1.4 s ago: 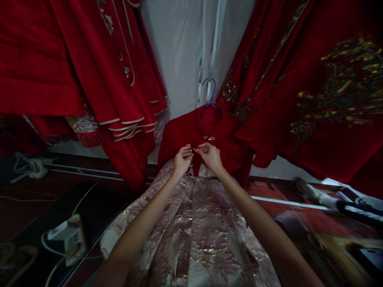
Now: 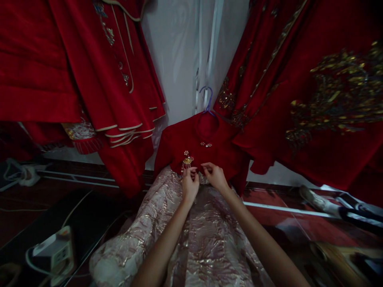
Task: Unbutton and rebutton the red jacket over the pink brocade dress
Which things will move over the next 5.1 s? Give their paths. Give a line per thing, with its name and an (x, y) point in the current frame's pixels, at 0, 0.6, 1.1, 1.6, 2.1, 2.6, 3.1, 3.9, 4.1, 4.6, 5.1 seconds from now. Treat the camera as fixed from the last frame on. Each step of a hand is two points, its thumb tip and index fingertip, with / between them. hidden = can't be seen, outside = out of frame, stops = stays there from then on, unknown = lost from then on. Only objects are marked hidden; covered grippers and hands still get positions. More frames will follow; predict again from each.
left hand: (196, 174)/(196, 168) (184, 173)/(169, 164) (190, 175)/(175, 164) (179, 175)/(174, 167) (176, 177)/(178, 174) (185, 176)/(182, 171) (186, 174)/(185, 170) (187, 174)/(187, 172) (187, 175)/(188, 172) stops
right hand: (205, 169)/(201, 166) (211, 174)/(211, 174) (216, 175)/(218, 175) (218, 172)/(221, 172) (214, 175)/(216, 175) (210, 174)/(211, 175) (192, 171)/(194, 169) (192, 171)/(191, 169) (192, 171)/(191, 169) (194, 174)/(193, 170) (192, 175)/(193, 173)

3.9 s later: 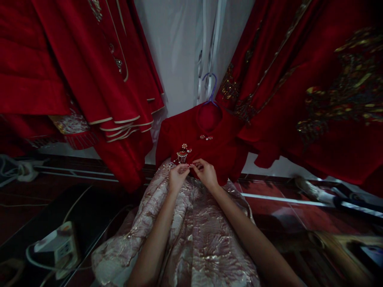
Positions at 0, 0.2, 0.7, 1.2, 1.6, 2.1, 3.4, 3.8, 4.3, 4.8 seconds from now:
cropped red jacket: (203, 143) (203, 143) (204, 143) (204, 143) (206, 144) (211, 143) (216, 128) (215, 122) (217, 122) (214, 145)
left hand: (189, 169)/(189, 166) (189, 170)/(189, 167) (190, 170)/(189, 167) (191, 170)/(190, 169) (188, 154)/(188, 152) (192, 150)/(193, 150) (191, 134)/(191, 137) (175, 127)/(175, 126) (176, 128)/(175, 129) (158, 131)/(163, 140)
right hand: (194, 166)/(193, 164) (194, 166)/(193, 164) (196, 169)/(195, 165) (195, 170)/(195, 168) (203, 175)/(202, 174) (209, 178)/(208, 176) (219, 126)/(232, 126) (233, 119)/(236, 123) (234, 116)/(238, 119) (240, 117)/(244, 130)

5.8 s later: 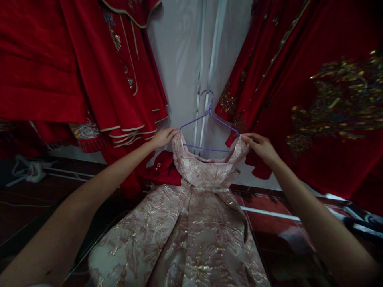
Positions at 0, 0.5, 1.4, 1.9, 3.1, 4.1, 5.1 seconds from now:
cropped red jacket: (163, 170) (163, 170) (163, 170) (163, 170) (163, 170) (160, 169) (176, 152)
left hand: (176, 132)/(179, 131) (163, 142)/(160, 146) (199, 160)/(200, 163) (200, 161)/(201, 164) (158, 139)/(160, 140) (163, 157)/(161, 161) (189, 121)/(186, 126)
right hand: (243, 138)/(240, 137) (254, 150)/(254, 151) (266, 148)/(264, 149) (265, 148)/(265, 149) (237, 131)/(237, 131) (238, 132)/(238, 133) (233, 132)/(234, 136)

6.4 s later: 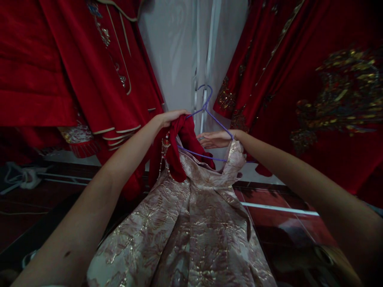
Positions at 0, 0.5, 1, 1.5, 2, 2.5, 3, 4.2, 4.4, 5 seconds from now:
cropped red jacket: (180, 146) (186, 141) (193, 142) (205, 140) (205, 141) (204, 149) (203, 153) (206, 154) stops
left hand: (191, 113)/(191, 120) (190, 115)/(193, 120) (187, 114)/(189, 121) (189, 120)/(191, 124) (189, 125)/(192, 129) (187, 134)/(191, 125) (205, 151)/(202, 137) (208, 153)/(210, 152) stops
right hand: (203, 138)/(195, 141) (207, 138)/(207, 137) (212, 135)/(218, 135) (260, 134)/(264, 131) (240, 125)/(245, 125) (208, 140)/(212, 139) (208, 145)/(210, 140) (214, 149)/(211, 144) (213, 148)/(211, 144) (211, 151)/(210, 145)

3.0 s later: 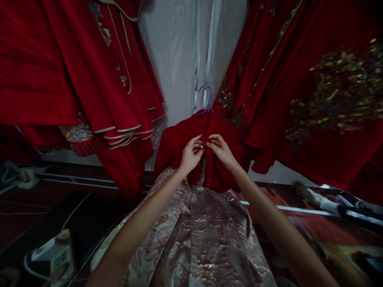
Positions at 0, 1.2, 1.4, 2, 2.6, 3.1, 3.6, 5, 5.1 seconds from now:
left hand: (204, 149)/(202, 136) (208, 151)/(209, 150) (208, 152)/(208, 151) (209, 152)/(208, 152) (206, 152)/(210, 153) (200, 160)/(202, 162) (183, 160)/(185, 159) (190, 164)/(190, 159) (191, 164)/(191, 159)
right hand: (207, 143)/(210, 139) (213, 147)/(211, 143) (212, 146)/(210, 142) (210, 150)/(209, 143) (216, 167)/(220, 157) (206, 185)/(209, 173) (193, 164)/(195, 159) (193, 161)/(193, 159) (193, 161)/(193, 159)

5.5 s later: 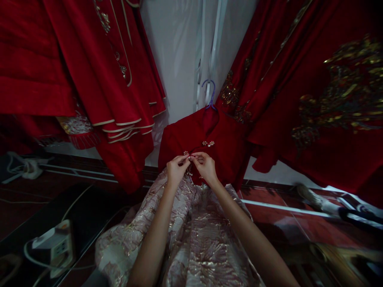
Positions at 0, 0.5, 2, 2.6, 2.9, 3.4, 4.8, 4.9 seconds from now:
left hand: (189, 160)/(190, 155) (185, 159)/(186, 158) (191, 172)/(191, 171) (191, 171)/(191, 168) (192, 170)/(191, 169) (186, 173)/(187, 169) (193, 173)/(190, 172) (193, 173)/(191, 172)
right hand: (193, 157)/(192, 155) (204, 160)/(201, 158) (214, 170)/(214, 167) (195, 168)/(193, 165) (195, 168)/(192, 166) (204, 168)/(203, 165) (195, 174)/(196, 173) (195, 173)/(196, 173)

